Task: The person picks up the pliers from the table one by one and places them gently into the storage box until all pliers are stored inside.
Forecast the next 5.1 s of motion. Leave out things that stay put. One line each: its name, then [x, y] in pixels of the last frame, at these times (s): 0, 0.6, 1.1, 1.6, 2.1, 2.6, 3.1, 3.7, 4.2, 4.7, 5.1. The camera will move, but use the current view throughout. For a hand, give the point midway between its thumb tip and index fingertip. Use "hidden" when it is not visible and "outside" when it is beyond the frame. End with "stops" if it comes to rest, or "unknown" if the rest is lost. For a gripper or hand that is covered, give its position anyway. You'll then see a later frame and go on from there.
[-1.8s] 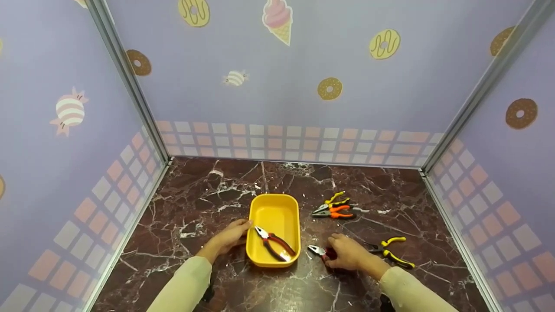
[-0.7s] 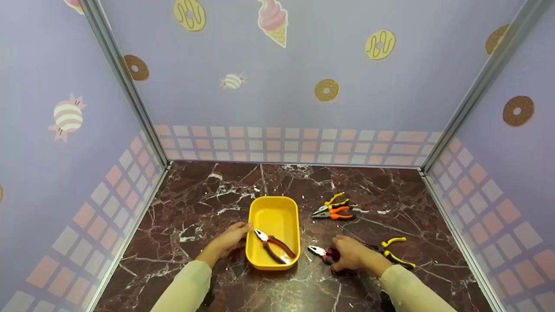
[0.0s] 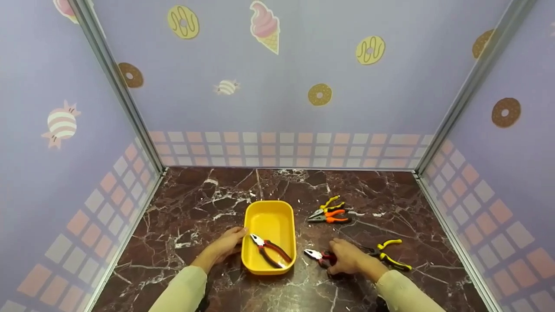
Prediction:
red and black combination pliers: [324, 258] [324, 257] [323, 257] [320, 256] [320, 255] [321, 255] [318, 249] [316, 238] [316, 232] [316, 224] [312, 224]
right hand: [328, 260] [327, 260] [325, 259] [322, 259] [323, 258] [323, 257] [319, 248] [313, 236] [314, 229] [315, 224] [310, 223]

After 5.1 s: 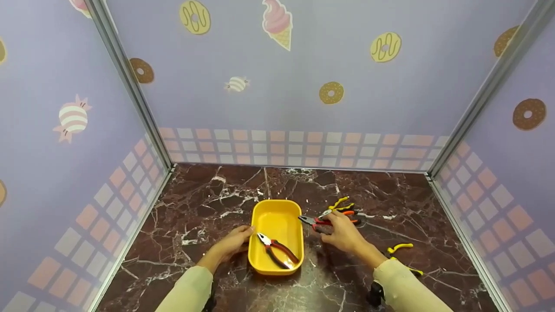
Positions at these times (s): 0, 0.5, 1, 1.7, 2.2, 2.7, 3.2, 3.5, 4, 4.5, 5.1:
red and black combination pliers: [320, 224] [313, 224] [309, 225] [300, 225] [291, 223] [286, 225] [281, 229] [278, 231] [278, 234] [277, 236] [274, 240]
right hand: [318, 224] [310, 223] [307, 224] [299, 224] [290, 222] [285, 225] [281, 228] [279, 231] [279, 234] [276, 235] [274, 240]

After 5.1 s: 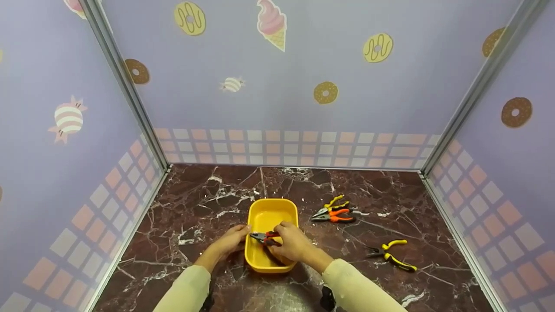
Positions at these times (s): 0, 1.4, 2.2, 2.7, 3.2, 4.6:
right hand: [270, 238] [269, 235] [271, 233] [278, 228] [289, 223] [314, 216]

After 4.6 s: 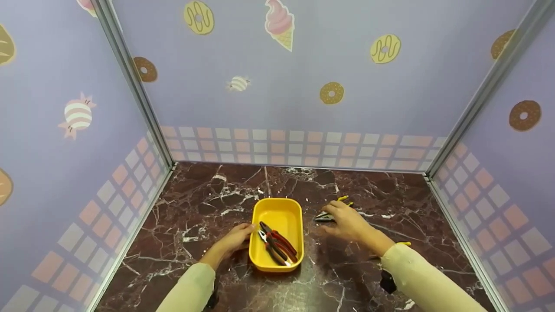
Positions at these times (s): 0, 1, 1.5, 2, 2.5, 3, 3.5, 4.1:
right hand: [318, 216] [336, 213] [347, 217] [355, 218] [363, 224] [370, 224] [377, 231] [387, 242]

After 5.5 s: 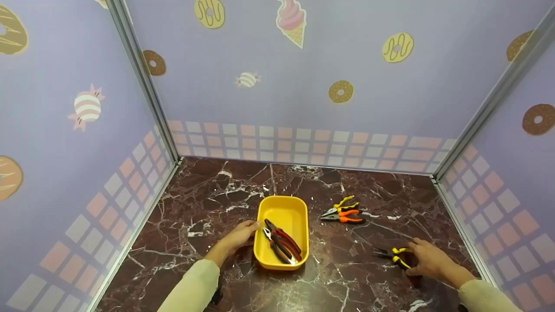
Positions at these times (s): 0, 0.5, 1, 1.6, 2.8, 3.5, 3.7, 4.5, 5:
yellow and black needle-nose pliers: [399, 256] [397, 257] [397, 256] [396, 257] [378, 247] [371, 238] [367, 234] [358, 226] [351, 223]
right hand: [402, 256] [400, 260] [400, 260] [399, 261] [381, 248] [372, 240] [369, 236] [359, 225] [350, 222]

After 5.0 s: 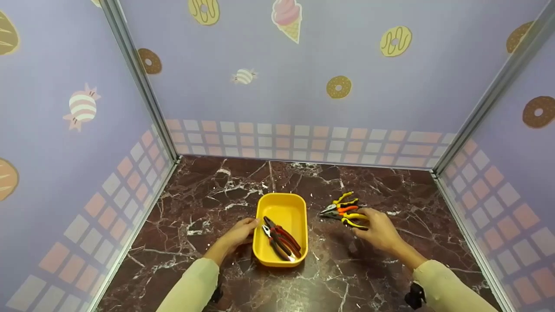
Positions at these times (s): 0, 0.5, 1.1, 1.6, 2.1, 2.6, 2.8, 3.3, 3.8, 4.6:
yellow and black needle-nose pliers: [349, 219] [342, 217] [333, 214] [325, 213] [318, 214] [310, 215] [308, 215] [302, 215] [297, 215] [292, 216]
right hand: [349, 218] [341, 215] [334, 212] [327, 211] [318, 212] [309, 213] [307, 212] [301, 212] [295, 211] [289, 213]

